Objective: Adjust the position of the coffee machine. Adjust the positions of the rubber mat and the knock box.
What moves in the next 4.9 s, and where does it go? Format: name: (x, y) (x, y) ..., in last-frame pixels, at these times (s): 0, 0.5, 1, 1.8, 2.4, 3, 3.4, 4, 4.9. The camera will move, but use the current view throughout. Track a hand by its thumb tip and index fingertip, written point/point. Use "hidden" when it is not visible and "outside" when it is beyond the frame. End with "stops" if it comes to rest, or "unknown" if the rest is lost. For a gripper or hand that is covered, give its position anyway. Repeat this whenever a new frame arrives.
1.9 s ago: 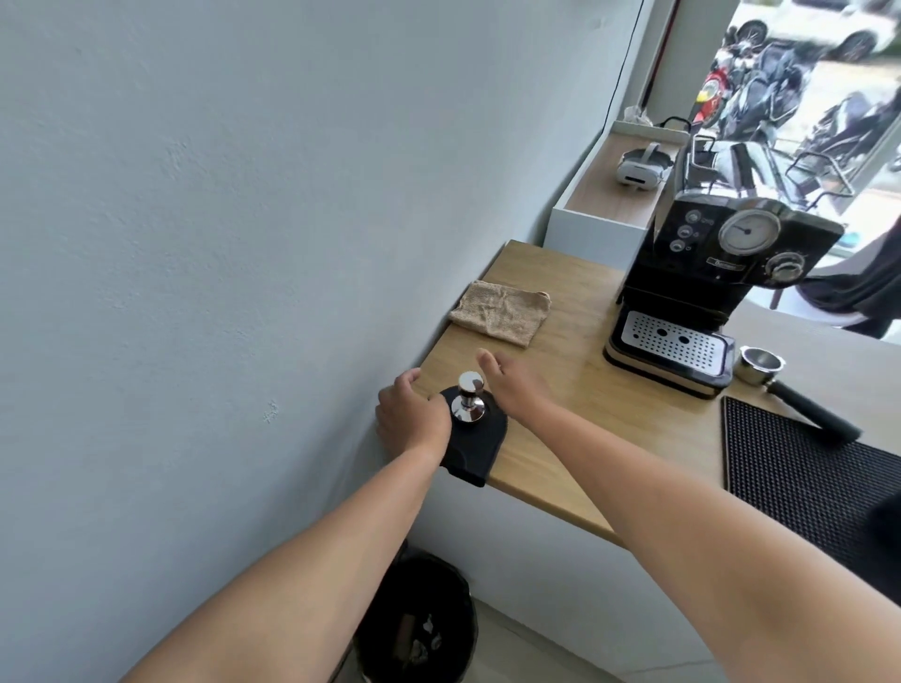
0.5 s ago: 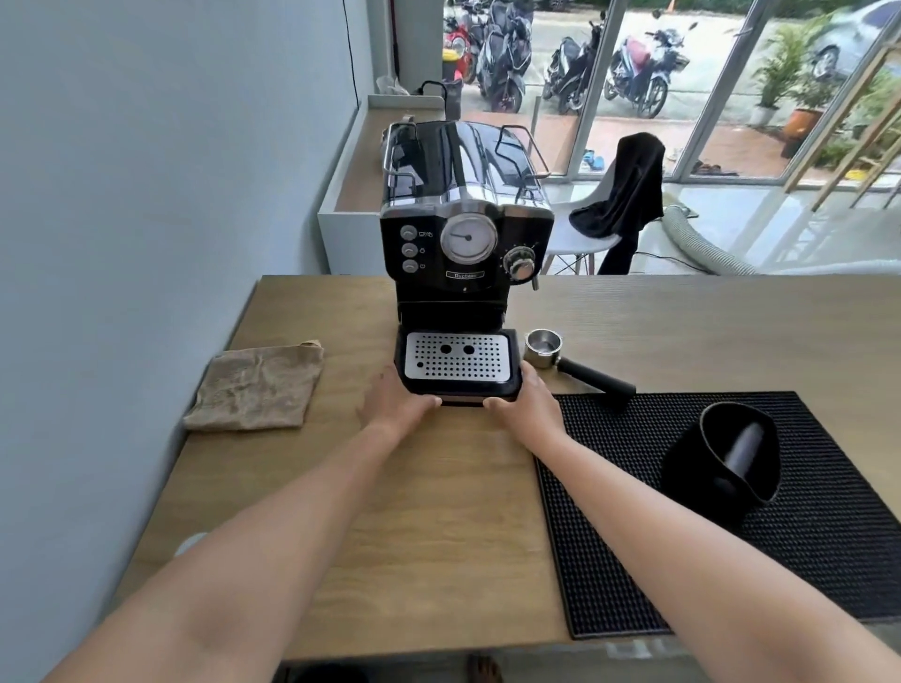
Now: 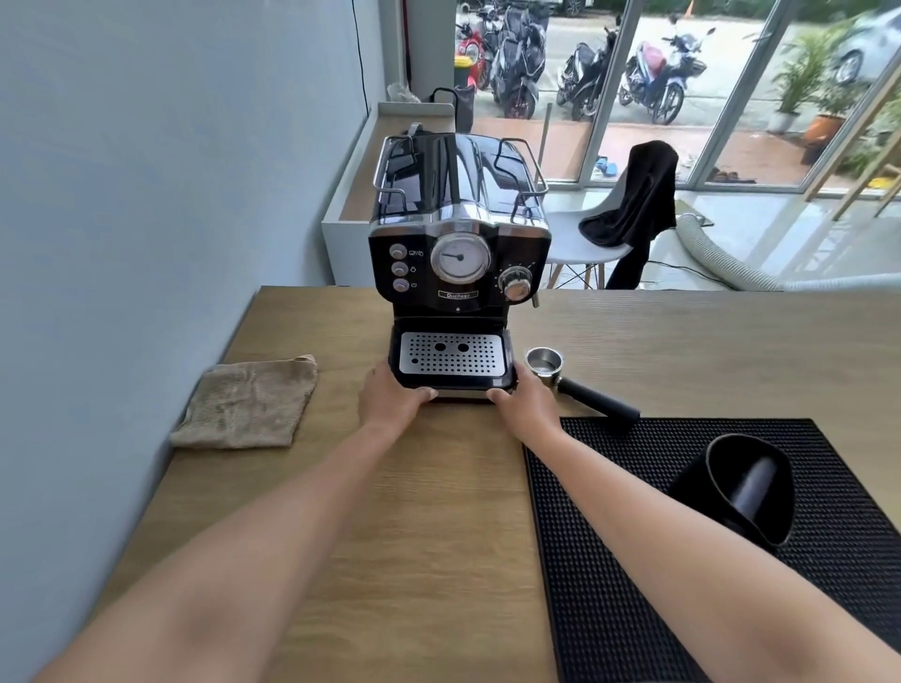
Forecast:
portafilter with black handle: (577, 389) (577, 389) (577, 389) (574, 379) (470, 334) (450, 334) stops
left hand: (440, 390)/(409, 367) (437, 380)/(408, 356) (434, 382)/(399, 348) (427, 381)/(399, 348) (426, 378)/(394, 345) (423, 379)/(400, 343) (422, 380)/(395, 348) (421, 419)/(420, 403) (564, 562)/(553, 532)
right hand: (491, 390)/(503, 363) (493, 379)/(502, 356) (516, 363)/(520, 339) (576, 390)/(581, 374) (476, 344)/(479, 323) (460, 343)/(463, 324) (464, 348)/(467, 324) (518, 386)/(524, 364) (731, 586)/(721, 576)

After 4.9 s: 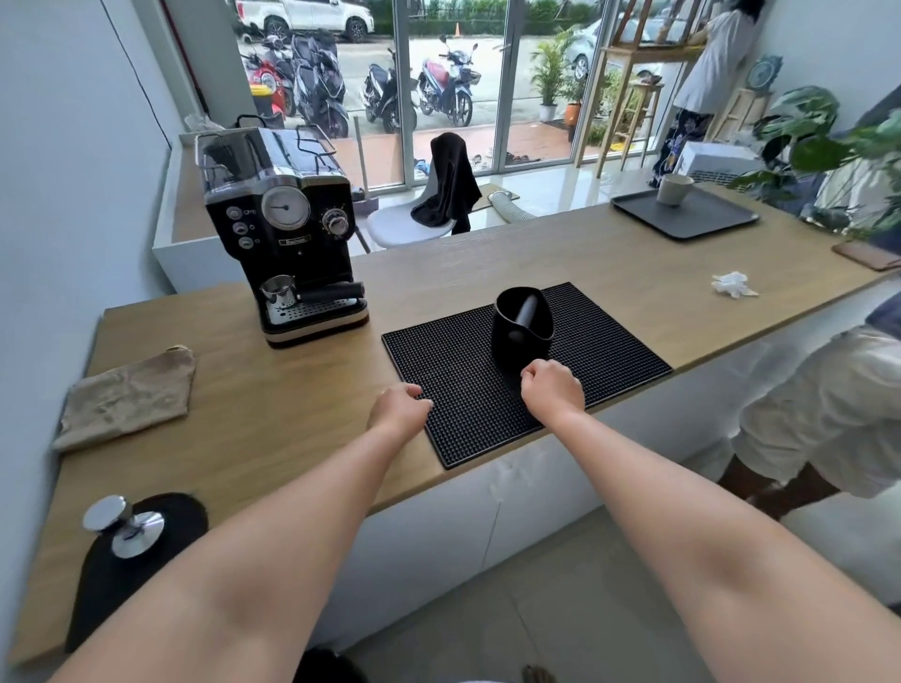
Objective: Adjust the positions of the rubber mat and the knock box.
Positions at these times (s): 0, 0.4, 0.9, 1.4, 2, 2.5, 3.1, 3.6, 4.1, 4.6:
black rubber bar mat: (521, 365) (521, 365) (525, 362) (522, 365) (420, 394) (366, 414) stops
black round knock box: (522, 328) (522, 328) (522, 328) (515, 329) (411, 359) (356, 377) stops
left hand: (430, 398)/(421, 389) (431, 387)/(398, 374) (434, 365)/(430, 380) (417, 365)/(418, 371) (294, 400)/(289, 405) (237, 444)/(232, 452) (238, 455)/(227, 460) (237, 460)/(226, 465) (235, 459)/(203, 451) (291, 396)/(293, 401)
right hand: (529, 370)/(527, 373) (597, 347)/(605, 339) (606, 333)/(625, 326) (621, 312)/(611, 307) (529, 333)/(524, 330) (485, 358)/(483, 356) (485, 370)/(488, 365) (485, 373)/(489, 368) (490, 376)/(496, 365) (406, 330)/(398, 338)

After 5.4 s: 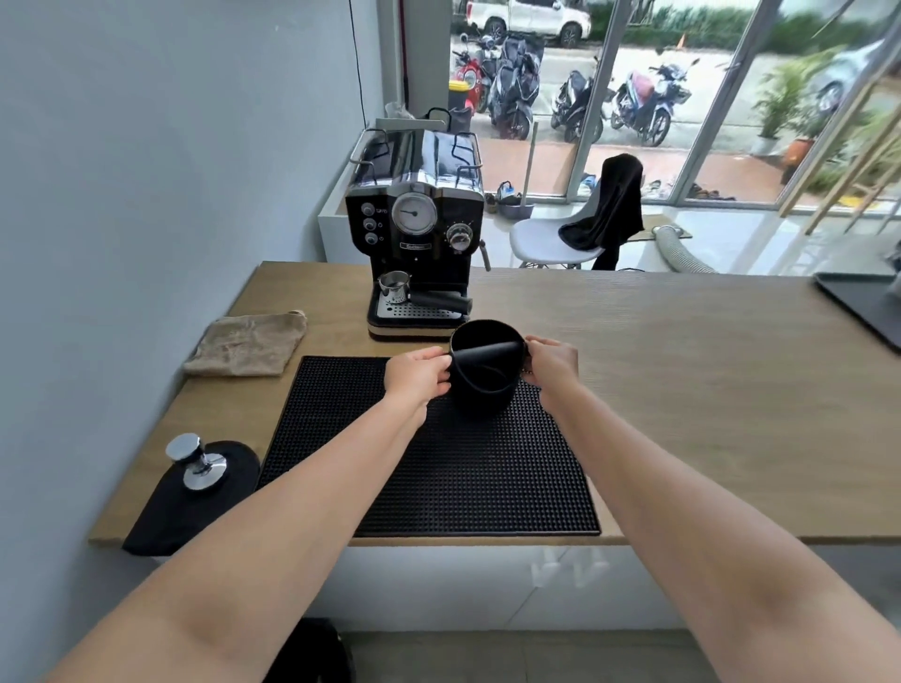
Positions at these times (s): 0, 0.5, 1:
black round knock box: (487, 365) (528, 352) (526, 355)
left hand: (447, 362)/(442, 356) (498, 345)/(491, 335) (498, 348)/(490, 334)
right hand: (529, 347)/(520, 341) (567, 338)/(560, 333) (565, 347)/(558, 330)

